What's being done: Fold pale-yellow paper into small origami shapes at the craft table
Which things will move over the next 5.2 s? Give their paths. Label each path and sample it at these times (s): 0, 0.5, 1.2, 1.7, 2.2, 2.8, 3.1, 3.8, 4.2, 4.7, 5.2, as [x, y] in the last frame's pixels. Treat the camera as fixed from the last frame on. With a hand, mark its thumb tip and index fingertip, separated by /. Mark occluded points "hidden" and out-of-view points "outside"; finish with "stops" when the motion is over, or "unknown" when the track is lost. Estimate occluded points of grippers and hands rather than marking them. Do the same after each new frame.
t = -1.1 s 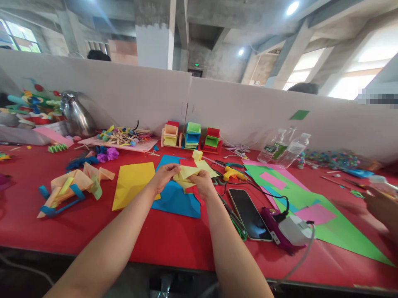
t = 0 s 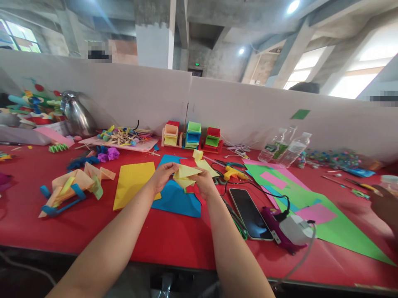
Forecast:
pale-yellow origami paper: [185, 175] [184, 176] [186, 176] [181, 170] [179, 168] [181, 166] [185, 167] [186, 172] [185, 170] [184, 171] [187, 170]
left hand: [181, 166]/[181, 168] [180, 164]/[181, 169] [183, 166]/[182, 170] [178, 162]/[176, 165] [174, 160]/[173, 163] [173, 159]/[171, 158] [182, 167]/[183, 161] [185, 172]/[186, 167] [184, 171]/[185, 164] [184, 171]/[185, 169] [183, 170]/[186, 165]
right hand: [187, 174]/[184, 170] [187, 175]/[184, 167] [189, 171]/[187, 171] [185, 171]/[185, 171] [182, 171]/[183, 168] [186, 167]/[186, 169] [189, 167]/[189, 168] [187, 170]/[187, 168] [187, 170]/[185, 164] [186, 170]/[188, 166] [191, 166]/[194, 167]

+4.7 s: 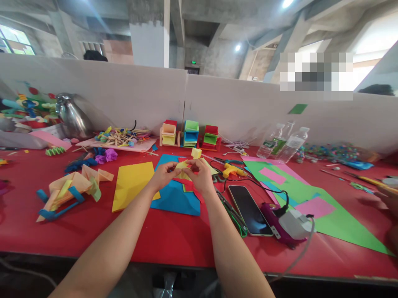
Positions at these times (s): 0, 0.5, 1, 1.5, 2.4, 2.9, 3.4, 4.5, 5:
pale-yellow origami paper: [182, 170] [185, 169] [180, 167] [178, 161] [173, 163] [175, 163] [181, 169] [181, 169] [173, 174]
left hand: [182, 170]/[183, 168] [181, 169]/[184, 164] [174, 160]/[179, 161] [175, 162]/[175, 154] [175, 162]/[179, 159] [175, 162]/[175, 159] [169, 158]/[174, 161] [182, 167]/[181, 163] [177, 173]/[172, 157]
right hand: [184, 169]/[186, 164] [189, 164]/[192, 165] [184, 168]/[184, 163] [185, 166]/[189, 152] [186, 164]/[183, 160] [184, 168]/[186, 156] [185, 169]/[184, 168] [186, 170]/[183, 169] [180, 171]/[175, 170]

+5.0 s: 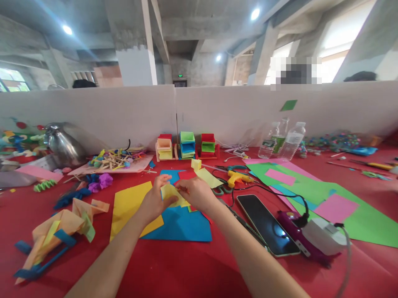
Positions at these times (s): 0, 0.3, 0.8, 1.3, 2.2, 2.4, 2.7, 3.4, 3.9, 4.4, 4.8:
pale-yellow origami paper: [173, 195] [182, 199] [180, 198] [180, 199] [183, 199] [182, 197] [180, 197] [181, 200] stops
left hand: [177, 194]/[170, 176] [173, 196]/[174, 196] [178, 197]/[180, 189] [180, 197]/[180, 192] [177, 199]/[176, 197] [173, 193]/[171, 199] [172, 191]/[170, 198] [176, 195]/[180, 197] [175, 193]/[179, 194] [180, 198]/[184, 194] [179, 198]/[180, 195]
right hand: [181, 190]/[175, 189] [186, 193]/[183, 196] [186, 196]/[183, 198] [186, 198]/[182, 198] [186, 191]/[184, 193] [187, 191]/[184, 194] [187, 192]/[184, 197] [186, 194]/[182, 183] [186, 197]/[183, 195] [187, 197]/[181, 193] [187, 197]/[177, 189]

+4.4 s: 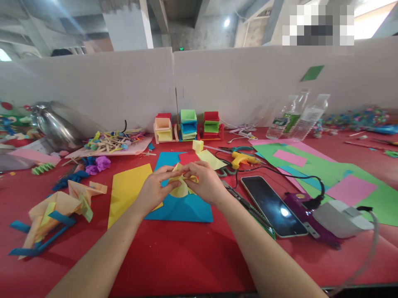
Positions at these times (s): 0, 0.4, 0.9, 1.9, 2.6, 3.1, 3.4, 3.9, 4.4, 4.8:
pale-yellow origami paper: [180, 184] [180, 184] [178, 177] [176, 181] [173, 181] [177, 180] [177, 181] [182, 173] [183, 172] [185, 171]
left hand: [180, 180]/[185, 176] [179, 180]/[180, 177] [175, 178]/[170, 161] [176, 177]/[175, 173] [172, 175]/[173, 181] [178, 179]/[178, 174] [179, 180]/[180, 173] [169, 175]/[178, 171] [171, 180]/[180, 165] [169, 181]/[180, 166]
right hand: [187, 179]/[181, 175] [188, 179]/[176, 171] [191, 173]/[181, 163] [188, 181]/[183, 176] [186, 179]/[180, 178] [187, 178]/[181, 160] [188, 179]/[176, 162] [187, 172]/[186, 154] [187, 171]/[190, 163] [189, 170]/[189, 162]

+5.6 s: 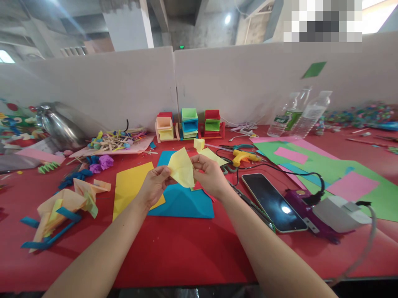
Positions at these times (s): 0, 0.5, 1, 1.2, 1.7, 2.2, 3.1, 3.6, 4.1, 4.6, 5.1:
left hand: [171, 167]/[174, 170] [170, 170]/[175, 167] [173, 170]/[175, 170] [170, 168]/[175, 168] [173, 170]/[174, 173] [170, 165]/[175, 166] [180, 171]/[185, 170] [174, 167]/[179, 176] [170, 166]/[177, 173] [171, 166]/[175, 169] [170, 165]/[175, 165]
right hand: [186, 171]/[186, 166] [187, 168]/[190, 162] [188, 168]/[191, 164] [188, 168]/[190, 162] [189, 169]/[191, 154] [193, 167]/[184, 156] [181, 173]/[186, 181] [178, 176]/[186, 179] [192, 161]/[190, 158] [188, 168]/[186, 161] [187, 169]/[185, 158]

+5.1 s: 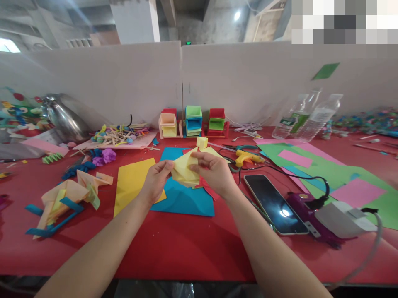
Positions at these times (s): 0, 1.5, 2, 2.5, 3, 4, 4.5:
pale-yellow origami paper: [185, 169] [181, 179] [182, 183] [192, 183] [196, 178] [194, 181] [195, 184]
left hand: [173, 161]/[178, 162] [176, 165]/[171, 178] [186, 178]/[185, 173] [190, 173]/[190, 179] [191, 175]/[193, 178] [192, 178]/[195, 175] [195, 181]/[197, 178]
right hand: [190, 166]/[189, 155] [188, 170]/[184, 164] [187, 172]/[184, 165] [200, 168]/[196, 164] [200, 179]/[197, 167] [200, 179]/[195, 172] [200, 179]/[197, 180]

